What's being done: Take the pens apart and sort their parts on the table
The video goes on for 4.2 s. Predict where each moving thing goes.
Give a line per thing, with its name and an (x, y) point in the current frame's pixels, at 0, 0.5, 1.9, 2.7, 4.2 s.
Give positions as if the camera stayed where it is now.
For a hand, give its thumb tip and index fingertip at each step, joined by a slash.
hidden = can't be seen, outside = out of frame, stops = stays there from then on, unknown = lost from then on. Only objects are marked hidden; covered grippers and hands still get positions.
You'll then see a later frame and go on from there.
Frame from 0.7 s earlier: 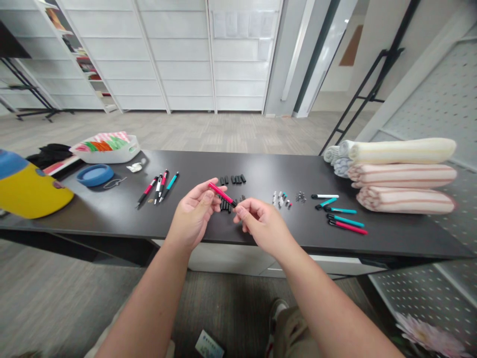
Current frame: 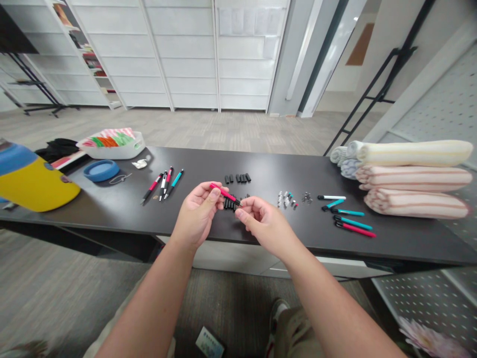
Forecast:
red pen barrel with black clip: (224, 193) (225, 195) (225, 197) (225, 198) (244, 207)
left hand: (221, 190)/(220, 187) (221, 189)/(218, 189) (223, 189)/(221, 189) (225, 189)/(222, 190) (244, 205)/(241, 202)
right hand: (238, 211)/(238, 211) (240, 209)/(241, 211) (306, 217)/(301, 216) (298, 209)/(298, 205) (251, 220)/(250, 214)

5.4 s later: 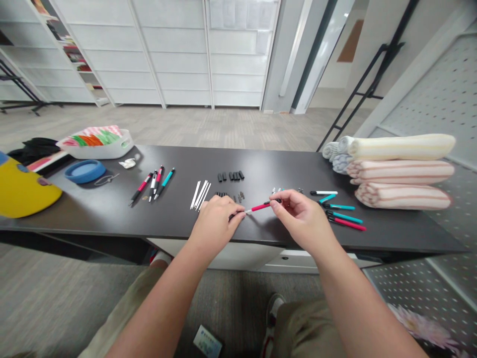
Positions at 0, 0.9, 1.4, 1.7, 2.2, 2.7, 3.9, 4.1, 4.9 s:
red pen barrel with black clip: (262, 207) (291, 198) (258, 216) hidden hidden hidden hidden hidden hidden
small white pen click mechanism: (248, 212) (248, 212) (248, 214) (248, 214) (247, 214) (249, 215) hidden hidden (226, 201)
left hand: (244, 214)/(246, 214) (242, 214)/(243, 217) (243, 214)/(243, 217) (246, 216)/(244, 220) (248, 217)/(246, 217) (246, 216)/(245, 220) (246, 221)/(245, 232) (245, 220)/(247, 226) (224, 198)/(224, 202)
right hand: (272, 204)/(269, 203) (308, 187)/(301, 191) (252, 219)/(251, 214) (254, 218)/(255, 221) (254, 216)/(253, 221) (254, 216)/(252, 222) (250, 219)/(250, 229) (252, 216)/(252, 227) (243, 213)/(236, 208)

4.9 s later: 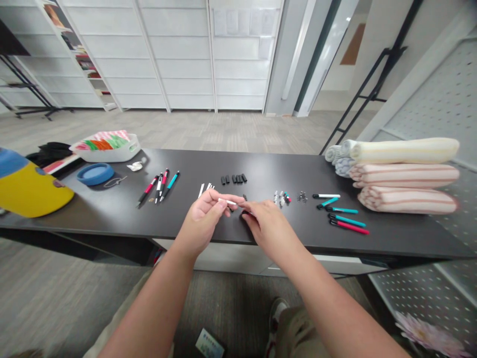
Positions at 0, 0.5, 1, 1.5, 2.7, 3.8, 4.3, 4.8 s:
small white pen click mechanism: (230, 203) (245, 214) hidden hidden (241, 253) (245, 250) (230, 242) (231, 239)
left hand: (227, 201)/(228, 204) (240, 219)/(242, 217) (245, 232)/(241, 240) (247, 238)/(243, 244) (237, 258)/(239, 263) (240, 252)/(248, 252) (231, 248)/(242, 246) (230, 241)/(244, 242)
right hand: (246, 216)/(239, 211) (249, 213)/(251, 224) (246, 225)/(251, 244) (247, 224)/(256, 245) (246, 243)/(260, 270) (249, 243)/(262, 274) (239, 250)/(243, 275) (234, 250)/(225, 264)

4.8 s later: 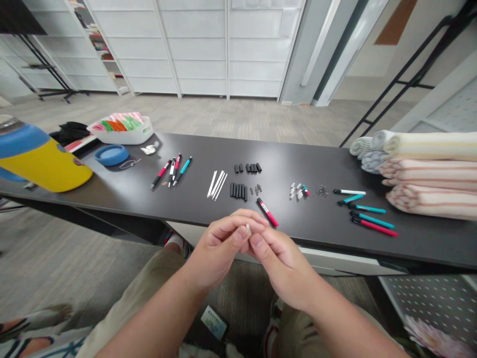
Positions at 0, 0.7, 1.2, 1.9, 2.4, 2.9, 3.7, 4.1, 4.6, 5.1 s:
small white pen click mechanism: (247, 228) (248, 225) (248, 213) (237, 191) (244, 196) (245, 199) (247, 200) (251, 201) hidden hidden
left hand: (247, 229)/(262, 232) (251, 228)/(260, 235) (249, 210)/(248, 213) (243, 195)/(243, 192) (247, 201)/(245, 198) (249, 202)/(248, 200) (251, 203)/(248, 202) (254, 207)/(252, 204) (255, 216)/(261, 214) (256, 214)/(258, 210)
right hand: (250, 238)/(239, 252) (252, 235)/(246, 256) (250, 225)/(257, 252) (269, 218)/(257, 211) (296, 204)/(292, 205) (303, 202)/(305, 197) (301, 198)/(307, 195) (302, 200)/(310, 199) (262, 217)/(259, 215) (304, 203)/(304, 207)

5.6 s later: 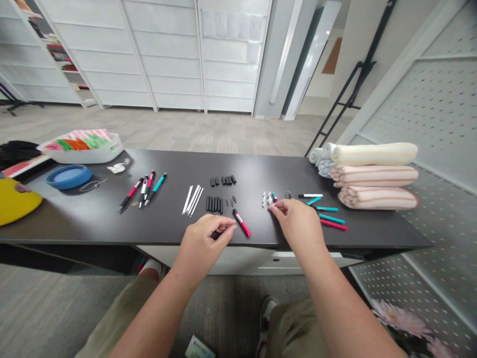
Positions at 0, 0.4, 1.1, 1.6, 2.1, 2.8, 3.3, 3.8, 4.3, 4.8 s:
red pen barrel with black clip: (241, 223) (241, 223) (241, 223) (241, 223) (238, 222) (234, 217) (208, 209) (168, 205) (236, 232) (332, 230)
left hand: (232, 228)/(235, 227) (232, 228)/(235, 228) (232, 229)/(235, 228) (230, 229)/(235, 229) (220, 223)/(221, 222) (235, 221)/(236, 214) (214, 206)/(214, 201) (173, 200)/(165, 192) (235, 230)/(229, 222) (227, 220)/(224, 220)
right hand: (273, 207)/(275, 210) (271, 206)/(274, 210) (274, 208)/(278, 215) (255, 216)/(265, 232) (240, 225)/(253, 229) (238, 222)/(236, 221) (236, 226)/(237, 220) (234, 227)/(234, 225) (236, 236)/(231, 228) (333, 231)/(333, 234)

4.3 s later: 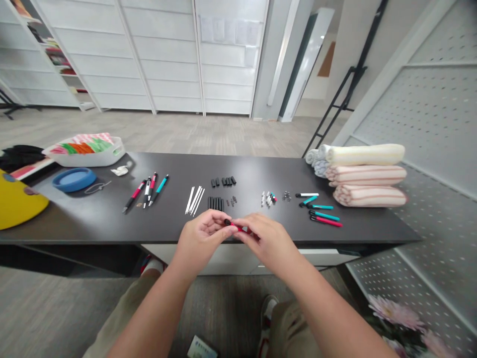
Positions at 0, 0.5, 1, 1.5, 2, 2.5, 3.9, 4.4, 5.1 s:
red pen barrel with black clip: (238, 227) (326, 226) (323, 219) stops
teal pen with black grip: (159, 189) (159, 189) (159, 189) (159, 189) (164, 187) (221, 212) (218, 208) (224, 214) (224, 214)
left hand: (236, 227)/(230, 220) (228, 218)/(225, 218) (178, 199)/(176, 202) (156, 205)/(151, 203) (151, 202)/(151, 202) (200, 211)/(200, 209) (214, 206)/(223, 207) (222, 221)/(218, 215) (221, 220)/(218, 216)
right hand: (237, 233)/(233, 226) (328, 228)/(328, 231) (331, 223)/(328, 225) (292, 227)/(290, 225) (221, 217)/(223, 222) (235, 208)/(232, 201) (229, 214)/(223, 213) (230, 211)/(234, 227) (230, 219)/(228, 212)

